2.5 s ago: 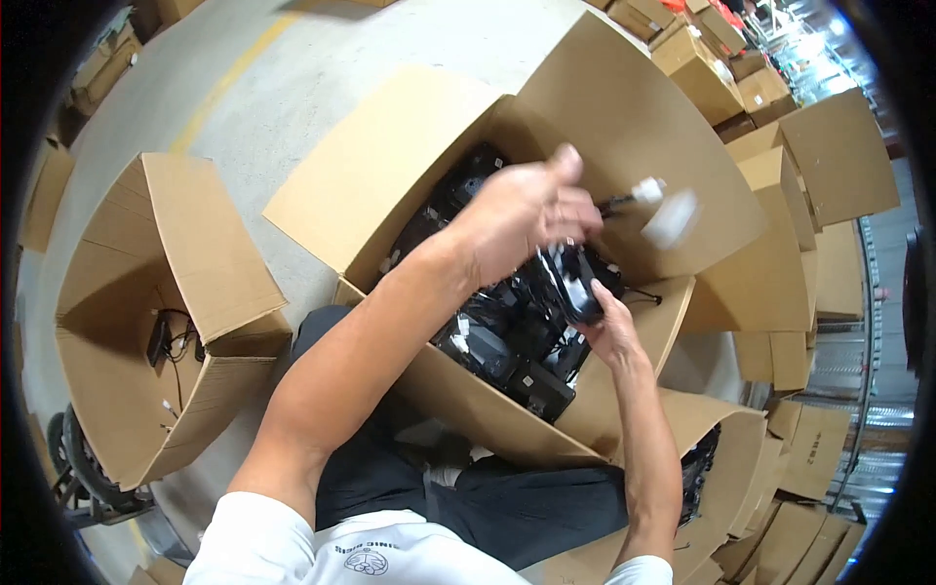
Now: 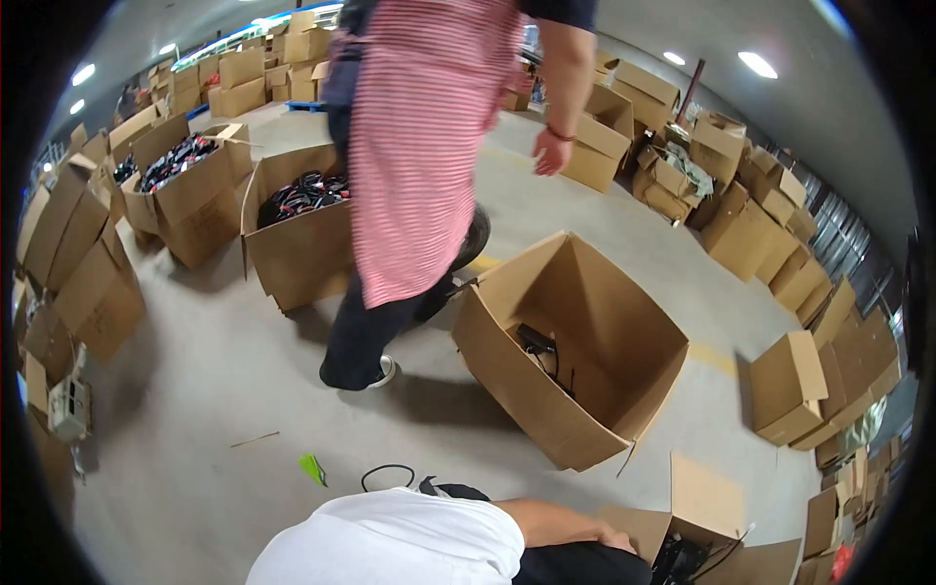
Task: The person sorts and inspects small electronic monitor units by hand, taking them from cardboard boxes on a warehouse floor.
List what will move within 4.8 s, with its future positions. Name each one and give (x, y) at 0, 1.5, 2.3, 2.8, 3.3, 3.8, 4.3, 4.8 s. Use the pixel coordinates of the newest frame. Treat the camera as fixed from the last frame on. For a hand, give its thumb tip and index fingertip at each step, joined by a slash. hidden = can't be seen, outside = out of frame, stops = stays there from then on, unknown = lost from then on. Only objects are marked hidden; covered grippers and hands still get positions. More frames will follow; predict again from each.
left hand: (633, 563)/(627, 564) (652, 582)/(629, 581) (625, 569)/(605, 574) (629, 569)/(605, 573) (628, 570)/(607, 574) (630, 571)/(609, 572) (628, 569)/(618, 568) (613, 575)/(599, 577)

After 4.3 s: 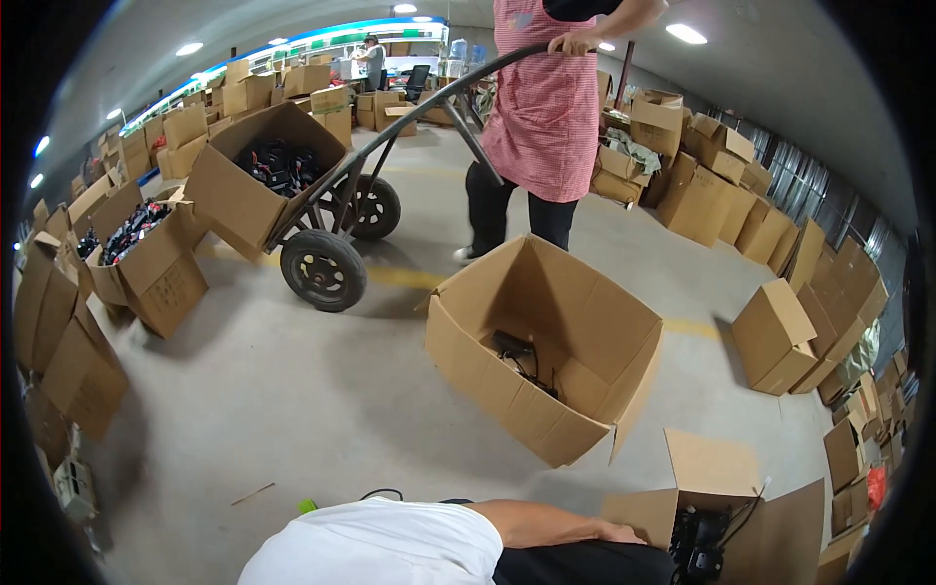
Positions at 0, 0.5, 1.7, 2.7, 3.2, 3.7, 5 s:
left hand: (646, 551)/(637, 552) (632, 559)/(619, 565) outside outside outside outside (781, 571)/(779, 580)

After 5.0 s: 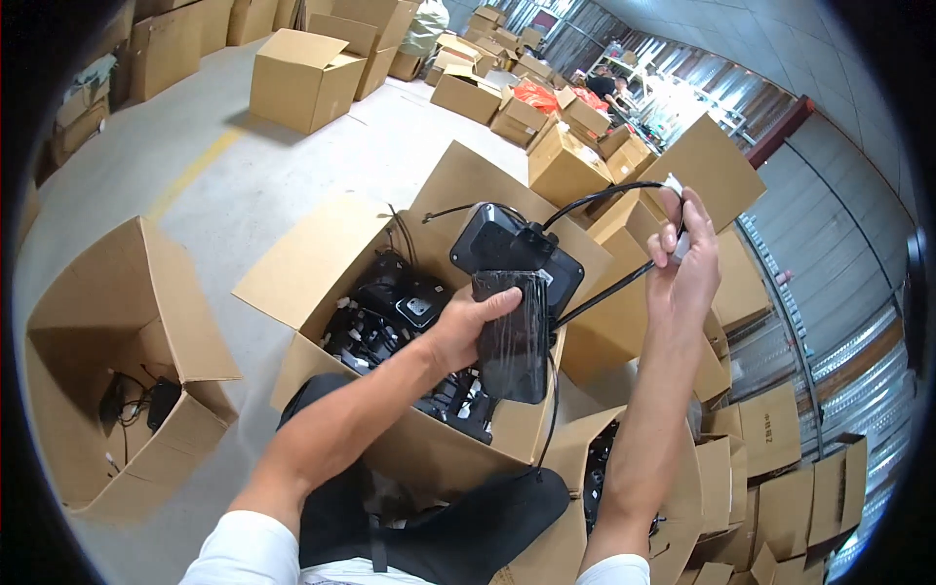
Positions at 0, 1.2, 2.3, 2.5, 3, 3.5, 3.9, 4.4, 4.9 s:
pair of black monitor units with cables: (515, 300) (479, 329) (495, 317) (491, 321) (493, 308) (490, 334) (454, 323) (446, 314) (456, 316)
left hand: (521, 297)/(531, 291) (488, 301)/(483, 300) (471, 293)/(477, 289) (465, 294)/(471, 293) (473, 269)/(479, 274) (484, 352)/(481, 362) (427, 283)/(423, 285) (432, 325)/(424, 319) (418, 330)/(416, 322)
right hand: (693, 208)/(684, 194) (503, 327)/(511, 337) (542, 317)/(523, 314) (540, 320)/(515, 316) (510, 323)/(511, 317) (509, 335)/(500, 341) (459, 323)/(456, 328) (445, 320)/(448, 323) (483, 330)/(490, 331)

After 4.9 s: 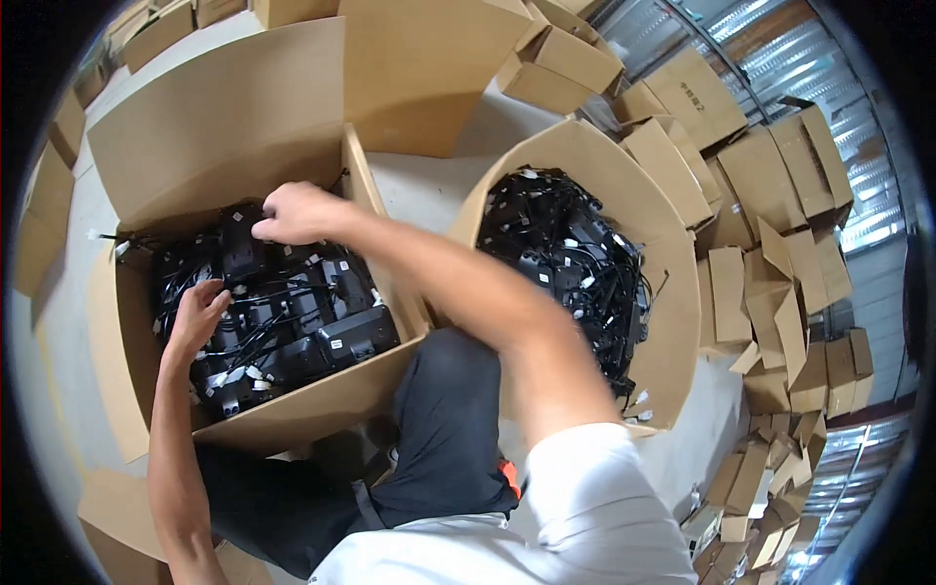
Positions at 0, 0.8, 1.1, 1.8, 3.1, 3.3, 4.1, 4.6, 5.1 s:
black monitor unit with cables: hidden (566, 360) (564, 356) (392, 104) (228, 257) (232, 264) (186, 246) (236, 266) (273, 202)
left hand: (228, 293)/(224, 282) (258, 289)/(251, 270) (271, 306)/(264, 282) (282, 276)/(259, 229) (201, 260)/(222, 236) (204, 261)/(223, 239) (200, 268)/(204, 231) (195, 258)/(221, 223) (229, 251)/(239, 252)
right hand: (265, 234)/(282, 217) (543, 349)/(556, 336) (533, 362)/(539, 349) (411, 147)/(447, 109) (291, 166)/(276, 203) (283, 185)/(271, 212) (227, 283)/(212, 268) (263, 217)/(268, 200) (321, 173)/(325, 178)

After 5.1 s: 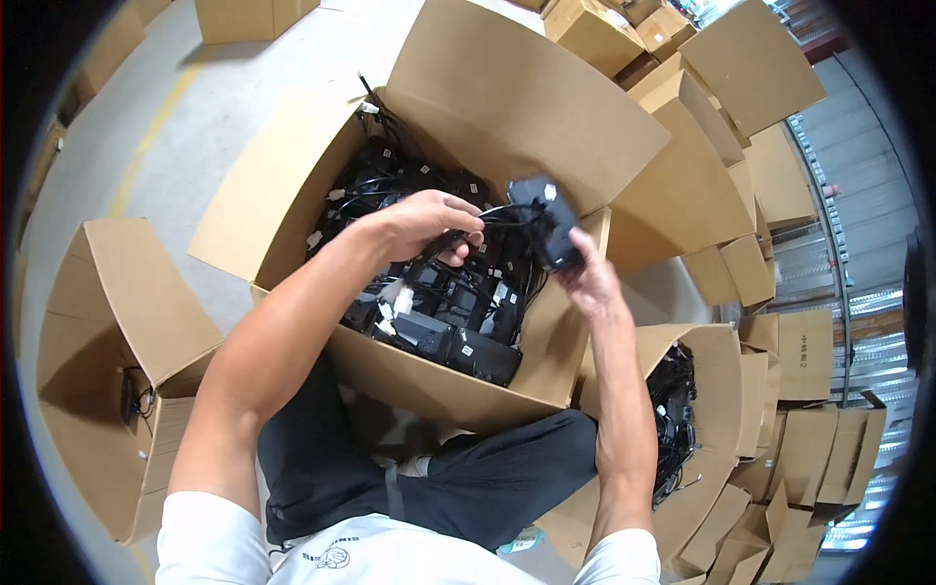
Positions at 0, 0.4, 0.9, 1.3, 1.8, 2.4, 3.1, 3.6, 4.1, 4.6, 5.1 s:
black monitor unit with cables: (544, 222) (509, 231) (503, 228) stops
black monitor unit with film-covered screen: hidden hidden hidden hidden hidden (652, 383) (712, 414) (548, 221) (561, 245) (541, 254) (514, 208)
black monitor unit with cables: hidden hidden hidden hidden hidden hidden hidden (661, 374) (678, 387) (573, 256) (538, 206)
left hand: (484, 222)/(485, 227) (437, 131)/(446, 155) (455, 146)/(458, 162) (459, 191)/(452, 195) (521, 279)/(507, 268) (544, 300)/(531, 282) (576, 366)/(581, 352) (541, 201)/(570, 222) (552, 225)/(563, 233) (563, 239)/(580, 238) (520, 205)/(546, 213)
right hand: (575, 230)/(565, 231) (513, 240)/(506, 246) (501, 240)/(495, 250) (562, 220)/(563, 227) (649, 376)/(650, 394) (684, 403)/(680, 409) (848, 454)/(842, 429) (691, 371)/(688, 376) (692, 392)/(692, 388) (613, 279)/(609, 266) (537, 272)/(579, 220)

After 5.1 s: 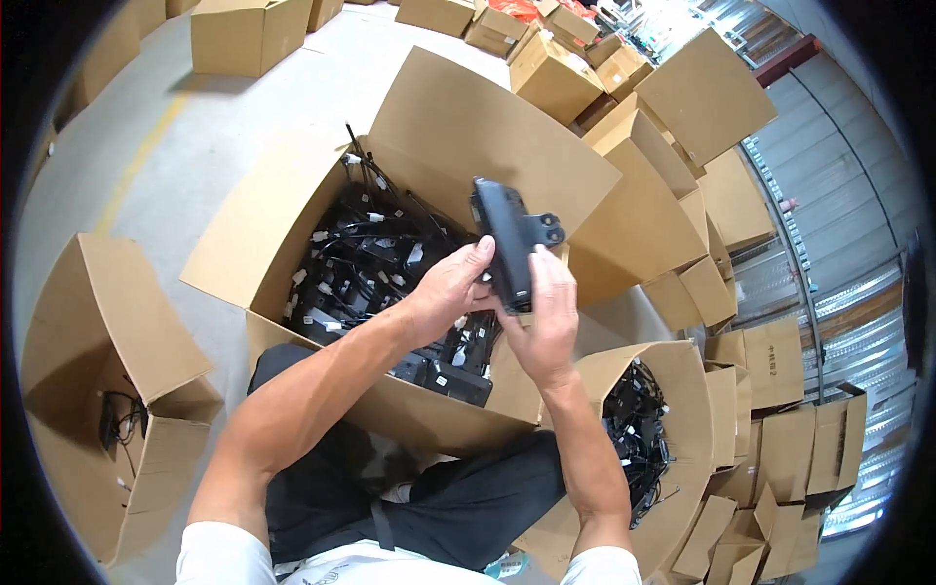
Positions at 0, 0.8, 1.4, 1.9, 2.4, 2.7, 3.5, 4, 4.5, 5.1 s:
black monitor unit with film-covered screen: (487, 246) (513, 278) (516, 261) (500, 286) hidden hidden hidden hidden hidden hidden
black monitor unit with cables: (507, 244) (518, 274) (531, 260) (510, 284) (509, 283) (514, 283) (507, 288) stops
black monitor unit with cables: hidden hidden hidden hidden hidden hidden hidden (584, 502) (596, 508) (626, 332)
left hand: (493, 243)/(514, 250) (493, 257)/(482, 223) (475, 256)/(473, 266) (462, 196)/(462, 213) (471, 207)/(467, 217) (482, 219)/(474, 225) (474, 241)/(466, 238) (487, 274)/(480, 272) (490, 292)/(483, 289) (567, 352)/(576, 309)
right hand: (507, 301)/(542, 254) (576, 287)/(533, 284) (553, 261)/(538, 270) (518, 288)/(510, 299) (490, 301)/(521, 285) (506, 306)/(517, 272) (537, 313)/(550, 279) (582, 516)/(603, 487) (645, 497)/(650, 495) (666, 373)/(665, 357)

